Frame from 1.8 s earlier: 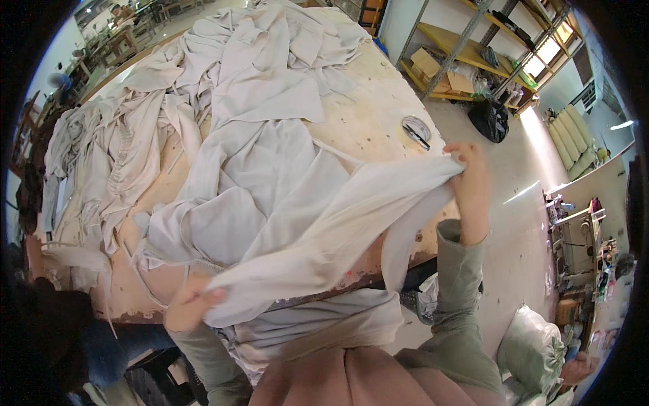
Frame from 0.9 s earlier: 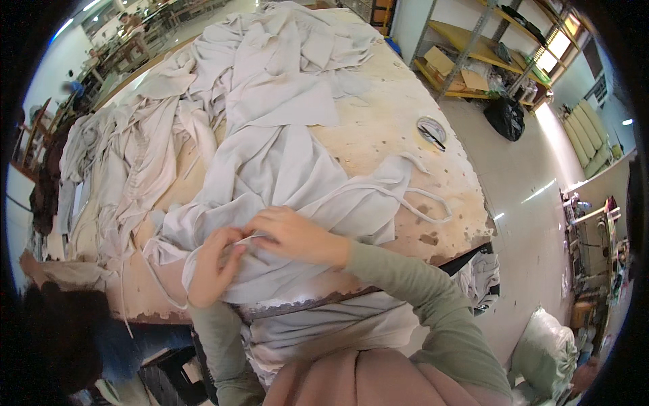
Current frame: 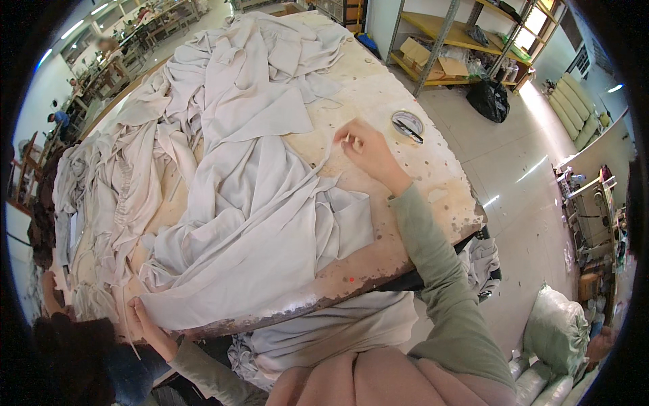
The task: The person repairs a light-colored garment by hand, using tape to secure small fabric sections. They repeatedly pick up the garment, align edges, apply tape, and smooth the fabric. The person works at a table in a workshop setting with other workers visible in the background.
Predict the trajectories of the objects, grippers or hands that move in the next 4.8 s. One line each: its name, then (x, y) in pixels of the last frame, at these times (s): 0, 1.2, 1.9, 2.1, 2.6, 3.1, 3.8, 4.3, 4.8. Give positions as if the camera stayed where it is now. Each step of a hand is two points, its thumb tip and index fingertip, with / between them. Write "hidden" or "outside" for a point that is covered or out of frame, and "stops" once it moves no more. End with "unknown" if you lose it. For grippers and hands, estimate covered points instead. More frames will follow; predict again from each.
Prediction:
light grey garment with ties: (259, 228) (225, 222) (233, 223) (233, 224) (233, 221) (231, 221) (225, 224) stops
left hand: (134, 300)/(141, 302) (284, 196)/(282, 183) (288, 205)/(290, 207) (286, 204)/(288, 205) (281, 201)/(285, 204) (277, 198)/(277, 201) (274, 201)/(271, 188) (272, 202)/(274, 193) (279, 210)/(276, 200)
right hand: (346, 150)/(337, 138) (283, 189)/(277, 187) (297, 176)/(289, 172) (291, 192)/(290, 193) (291, 189)/(289, 196) (289, 200)/(289, 203) (286, 198)/(284, 208) (289, 194)/(289, 206) (286, 206)/(284, 199)

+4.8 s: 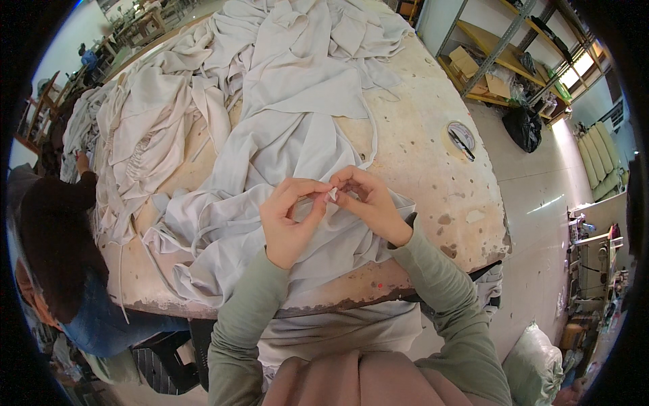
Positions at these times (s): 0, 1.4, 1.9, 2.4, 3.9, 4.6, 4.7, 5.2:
light grey garment with ties: (253, 203) (303, 214) (285, 201) (262, 245) (329, 190) (329, 219) (329, 220) (323, 214)
left hand: (324, 198)/(324, 187) (276, 168)/(285, 158) (211, 236)/(200, 225) (230, 288)/(216, 279) (334, 239)/(343, 220) (322, 192)/(321, 192) (323, 193)/(319, 195) (154, 187)/(162, 185)
right hand: (332, 195)/(330, 187) (333, 187)/(333, 186) (385, 146)/(384, 136) (264, 221)/(255, 203) (358, 169)/(374, 168) (341, 181)/(332, 188) (339, 181)/(331, 187) (407, 154)/(406, 160)

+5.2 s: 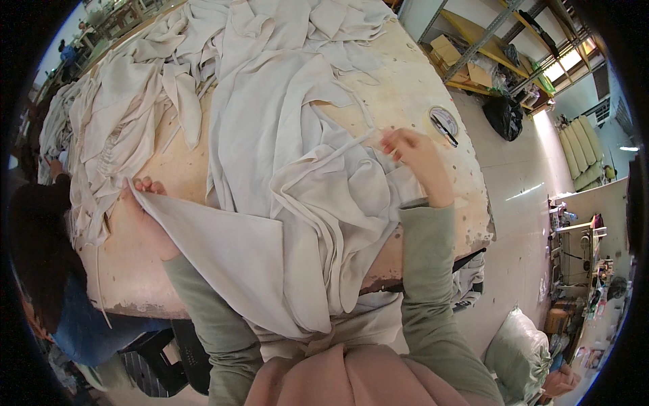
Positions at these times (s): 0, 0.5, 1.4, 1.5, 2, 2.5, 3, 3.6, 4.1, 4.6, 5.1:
light grey garment with ties: (299, 203) (307, 203) (296, 220) (296, 220) (293, 224) (296, 220) (296, 220) (299, 220) (301, 220) (307, 183) (303, 186)
black thread snips: (444, 131) (444, 131) (444, 131) (444, 131) (444, 131) (444, 131) (444, 131) (444, 131) (444, 131) (441, 128) (426, 108)
left hand: (122, 182)/(131, 180) (285, 172)/(282, 166) (274, 177)/(283, 169) (274, 178)/(283, 169) (288, 177)/(284, 164) (292, 180)/(282, 162) (285, 174)/(286, 170) (295, 180)/(289, 169) (303, 185)/(296, 173) (291, 181)/(300, 175) (282, 174)/(282, 163)
right hand: (387, 139)/(385, 145) (399, 143)/(399, 135) (308, 177)/(305, 183) (308, 178)/(304, 184) (306, 181)/(297, 187) (306, 179)/(306, 169) (315, 173)/(313, 168) (319, 164)/(311, 163) (311, 171)/(307, 173) (445, 141)/(447, 132) (439, 122)/(439, 113)

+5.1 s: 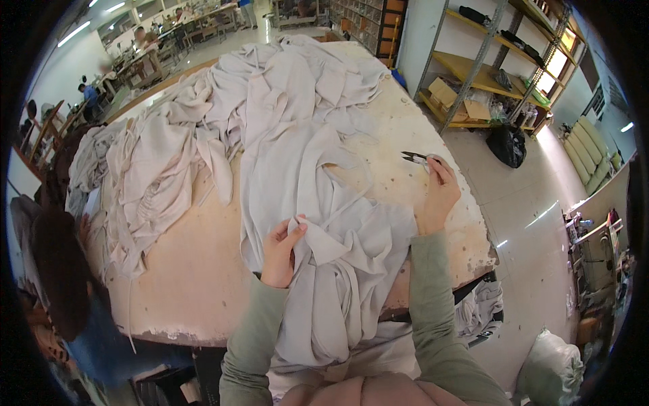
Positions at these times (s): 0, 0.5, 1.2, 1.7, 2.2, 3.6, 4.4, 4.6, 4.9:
light grey garment with ties: (319, 233) (315, 235) (288, 215) (288, 215) (288, 215) (310, 253) (307, 251) (307, 250) (314, 260)
masking tape roll: (436, 164) (436, 168) (325, 222) (327, 226) (313, 225) (439, 189) stops
black thread snips: (417, 158) (397, 178) stops
small piece of masking tape: hidden hidden hidden hidden (340, 241) (335, 181) (333, 181) (331, 187) (326, 192)
left hand: (302, 226)/(302, 217) (294, 221)/(294, 214) (324, 244)/(325, 231) (335, 252)/(329, 228) (327, 247)/(327, 235) (301, 225)/(300, 229) (298, 224)/(301, 224) (301, 225)/(305, 225) (320, 232)/(318, 225)
right hand: (431, 168)/(430, 160) (429, 180)/(433, 171) (337, 213)/(328, 193) (343, 221)/(342, 211) (338, 243)/(346, 240) (347, 217)/(338, 184) (337, 225)/(337, 184) (332, 227)/(335, 188) (325, 231)/(330, 192)

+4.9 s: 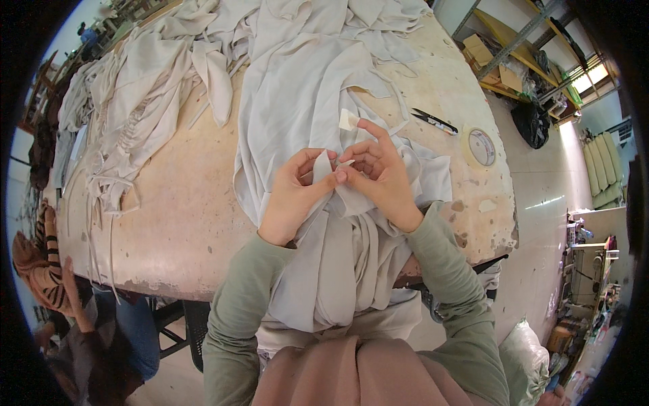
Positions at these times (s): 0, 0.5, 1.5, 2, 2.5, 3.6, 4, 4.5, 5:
light grey garment with ties: (330, 208) (332, 202) (333, 206) (343, 203) (341, 202) (337, 193) (325, 190) (307, 176) (278, 174)
black thread snips: (435, 122) (435, 122) (435, 122) (435, 122) (435, 122) (420, 117) (479, 143) stops
small piece of masking tape: (350, 121) (358, 152) (345, 160) (332, 163) (327, 162) (299, 138) hidden hidden hidden
left hand: (339, 170)/(336, 160) (333, 166)/(337, 161) (342, 169)/(344, 171) (334, 171)/(328, 163) (337, 169)/(331, 168) (276, 144)/(251, 120) (251, 47)/(239, 43) (230, 185)/(226, 170) (160, 250)/(167, 235)
right hand: (346, 169)/(357, 122) (365, 157)/(365, 141) (357, 151)/(354, 144) (340, 161)/(336, 162) (342, 160)/(339, 161) (430, 128)/(432, 119) (484, 148)/(486, 141) (483, 137)/(483, 132) (375, 266)/(359, 249)

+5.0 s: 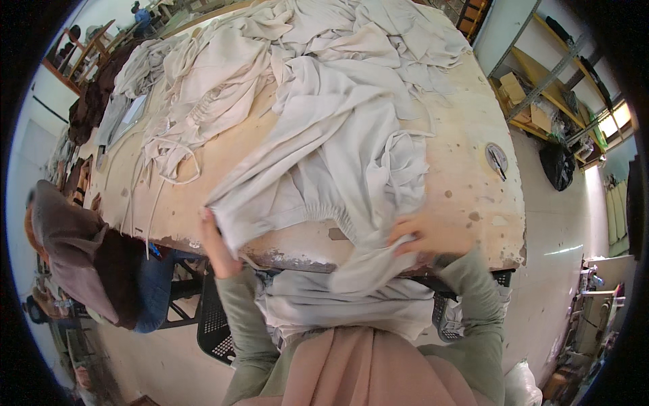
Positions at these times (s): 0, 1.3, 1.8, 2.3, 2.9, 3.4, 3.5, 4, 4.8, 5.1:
light grey garment with ties: (340, 162) (348, 199) (357, 198) (338, 177) (337, 182) stops
left hand: (212, 212)/(220, 202) (215, 257)/(214, 234) (364, 342)/(380, 338) (355, 287)/(370, 274) (346, 339)/(364, 333) (357, 346)/(374, 341) (358, 346)/(374, 342) (365, 351)/(380, 348) (359, 351)/(371, 350) (347, 346)/(357, 345)
right hand: (402, 252)/(390, 238) (509, 230)/(508, 211) (456, 217)/(452, 203) stops

